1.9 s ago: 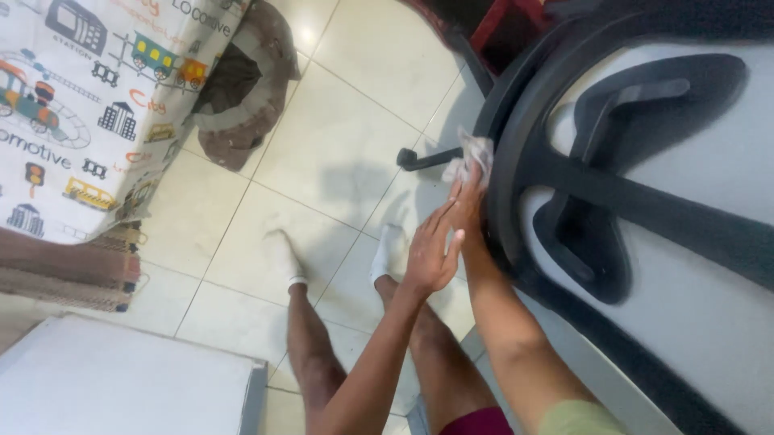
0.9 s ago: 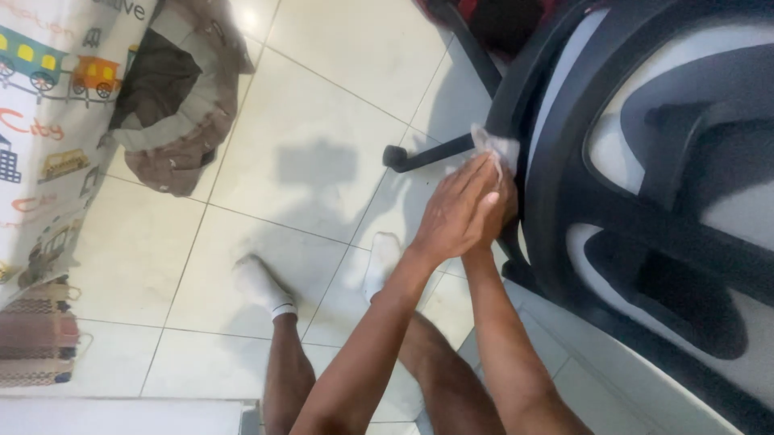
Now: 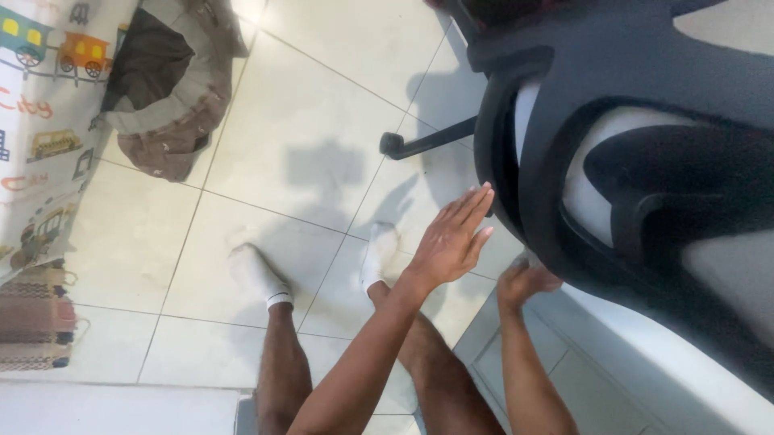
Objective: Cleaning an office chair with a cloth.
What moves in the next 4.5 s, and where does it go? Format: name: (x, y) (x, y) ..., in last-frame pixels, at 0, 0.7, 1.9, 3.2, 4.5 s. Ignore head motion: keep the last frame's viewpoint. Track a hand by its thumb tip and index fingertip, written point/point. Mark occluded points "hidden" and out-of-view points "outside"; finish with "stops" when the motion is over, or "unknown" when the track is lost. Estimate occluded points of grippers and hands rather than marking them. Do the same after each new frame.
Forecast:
beige cleaning cloth: (522, 260) (496, 236) (492, 222) (533, 290) outside
left hand: (489, 228)/(488, 190) (475, 221)/(476, 184) (455, 243)/(450, 213) (558, 391)/(552, 334) unknown
right hand: (511, 271)/(529, 248) (504, 245)/(519, 216) (497, 238)/(515, 220) (517, 328)/(522, 303) unknown

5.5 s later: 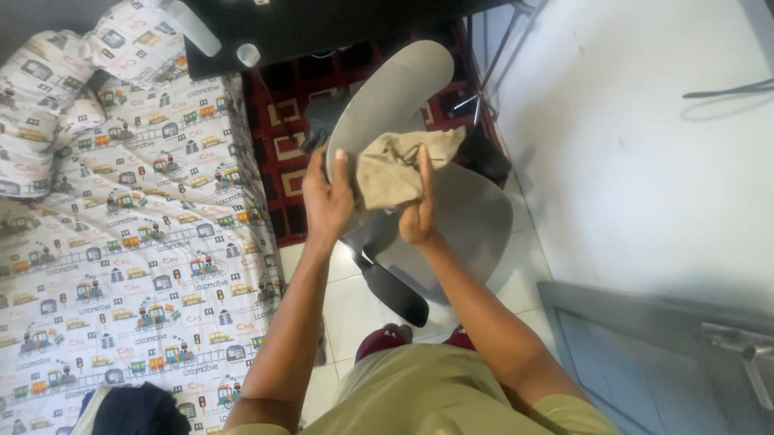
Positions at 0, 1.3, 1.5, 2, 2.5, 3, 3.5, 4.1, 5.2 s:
beige cleaning cloth: (399, 166) (493, 55) (408, 89) (487, 111) (391, 156) (436, 87) (426, 159) (372, 238) (424, 193)
grey and black office chair: (417, 193) (420, 179) (430, 173) (438, 174) (438, 163) (418, 177) (418, 177) (418, 177) (428, 226)
left hand: (340, 153)/(338, 144) (370, 104)/(381, 58) (373, 97)/(378, 57) (372, 118)/(375, 72) (384, 129)/(371, 88) (383, 197)/(363, 180) (385, 257)/(373, 243) (385, 257)/(375, 247) (420, 273)/(391, 271)
right hand: (409, 188)/(420, 152) (450, 86)/(462, 48) (420, 83)/(435, 66) (475, 119)/(501, 107) (389, 136)/(394, 111) (412, 136)/(413, 129) (430, 156)/(430, 148) (381, 243)/(376, 233) (412, 210)/(417, 193)

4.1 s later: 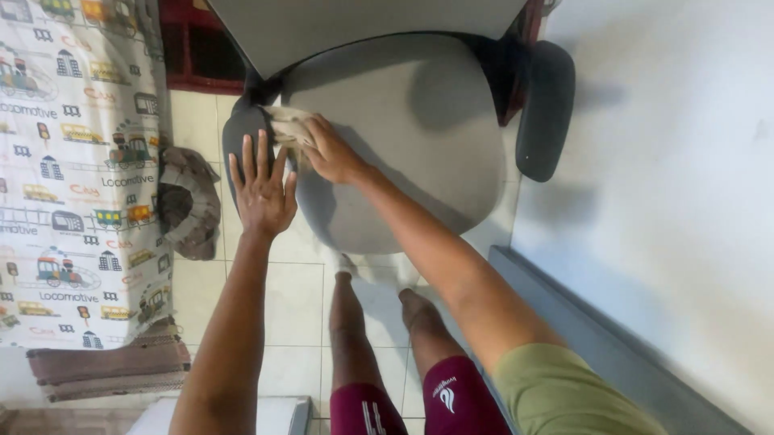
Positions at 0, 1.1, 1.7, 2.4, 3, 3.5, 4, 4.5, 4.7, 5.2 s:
beige cleaning cloth: (290, 128) (406, 83) (438, 83) (333, 205) (440, 106) (403, 235) (415, 162) (480, 128) (485, 120) (416, 223)
grey and black office chair: (393, 121) (393, 141) (393, 144) (403, 141) (399, 147) (403, 139) (403, 140) (399, 144) (398, 145) (406, 139)
left hand: (295, 174)/(286, 149) (354, 208)/(313, 188) (357, 201)/(313, 190) (350, 206)/(323, 185) (377, 200)/(356, 175) (376, 198)/(355, 177) (386, 207)/(373, 178) (387, 208)/(372, 184) (390, 208)/(375, 185) (388, 215)/(377, 189)
right hand: (304, 143)/(301, 123) (376, 104)/(394, 78) (443, 83)/(441, 78) (334, 240)/(330, 223) (434, 132)/(442, 115) (409, 239)/(408, 240) (390, 186)/(397, 172) (486, 139)/(492, 128) (477, 141)/(488, 130) (430, 231)/(433, 227)

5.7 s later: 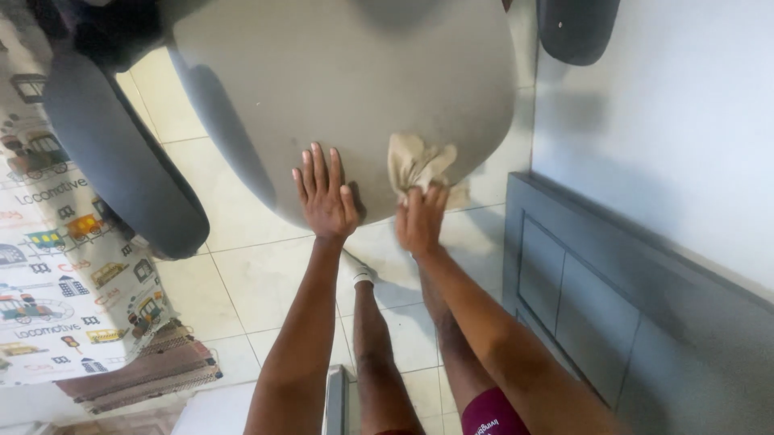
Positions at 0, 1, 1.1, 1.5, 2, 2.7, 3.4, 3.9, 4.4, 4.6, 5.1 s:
beige cleaning cloth: (420, 167) (334, 225) (369, 175) (386, 67) (340, 70) (261, 97) (289, 24) (267, 171) (304, 39) outside outside
grey and black office chair: (345, 79) (337, 69) (340, 68) (340, 79) (335, 66) (343, 63) (339, 73) (341, 66) (341, 56) (348, 61) (350, 60)
left hand: (343, 184)/(332, 150) (294, 172)/(277, 141) (296, 173)/(265, 148) (318, 190)/(280, 162) (331, 155)/(269, 121) (344, 166)/(279, 135) (357, 173)/(288, 143) (373, 180)/(310, 153) (374, 178)/(301, 146) stops
right hand: (401, 198)/(409, 193) (332, 247)/(328, 239) (390, 184)/(388, 179) (356, 93)/(365, 77) (361, 101)/(333, 65) (282, 129)/(247, 128) (308, 71)/(296, 54) (271, 171)/(258, 159) outside (328, 36)/(302, 8) (341, 8)/outside

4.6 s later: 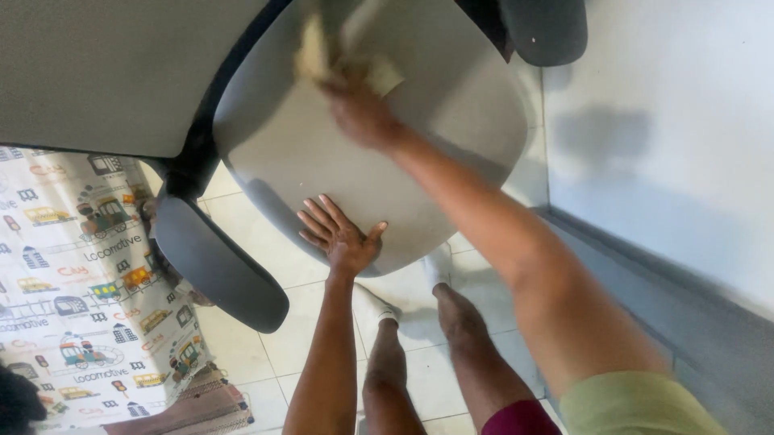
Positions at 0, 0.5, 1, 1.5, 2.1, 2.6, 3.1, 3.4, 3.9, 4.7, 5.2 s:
beige cleaning cloth: (333, 60) (318, 69) (310, 103) (478, 138) (552, 155) outside (564, 175) outside outside outside hidden
grey and black office chair: (360, 121) (363, 120) (363, 121) (361, 80) stops
left hand: (387, 225)/(321, 200) (384, 225)/(317, 201) (354, 223)/(309, 203) (379, 198)/(361, 176) outside (519, 27)/outside (559, 129)/(539, 73) outside/(631, 394) outside outside unknown
right hand: (341, 104)/(318, 85) (350, 83)/(340, 67) (322, 167)/(316, 133) (470, 160)/(473, 122) (554, 165)/(575, 141) (549, 36)/outside (564, 246)/(566, 214) (607, 432)/(577, 396) outside unknown

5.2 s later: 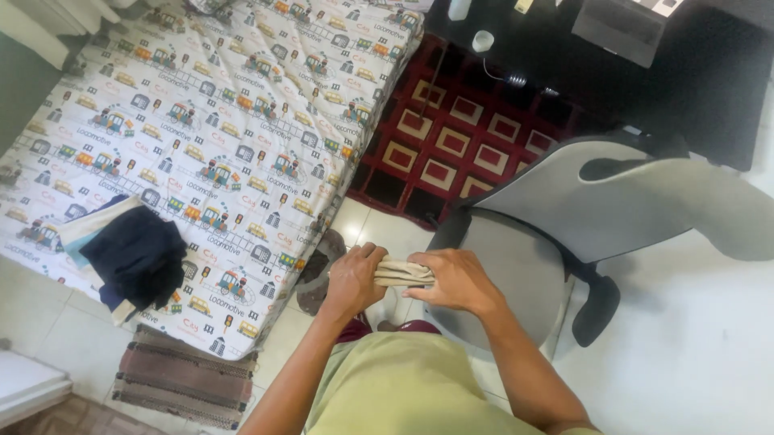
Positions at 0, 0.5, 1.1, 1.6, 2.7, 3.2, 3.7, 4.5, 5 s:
beige cleaning cloth: (402, 273) (400, 169) (473, 52) outside outside outside outside outside hidden
translucent plastic tube container: (460, 7) (460, 7) (460, 7) (460, 7) (460, 7) (458, 4) (451, 33) (450, 35) (456, 28)
left hand: (382, 276)/(384, 259) (387, 189)/(390, 151) (452, 48)/(459, 36) outside outside outside outside stops
right hand: (411, 292)/(411, 264) (405, 182)/(426, 172) (475, 58)/(486, 48) outside outside outside outside outside outside

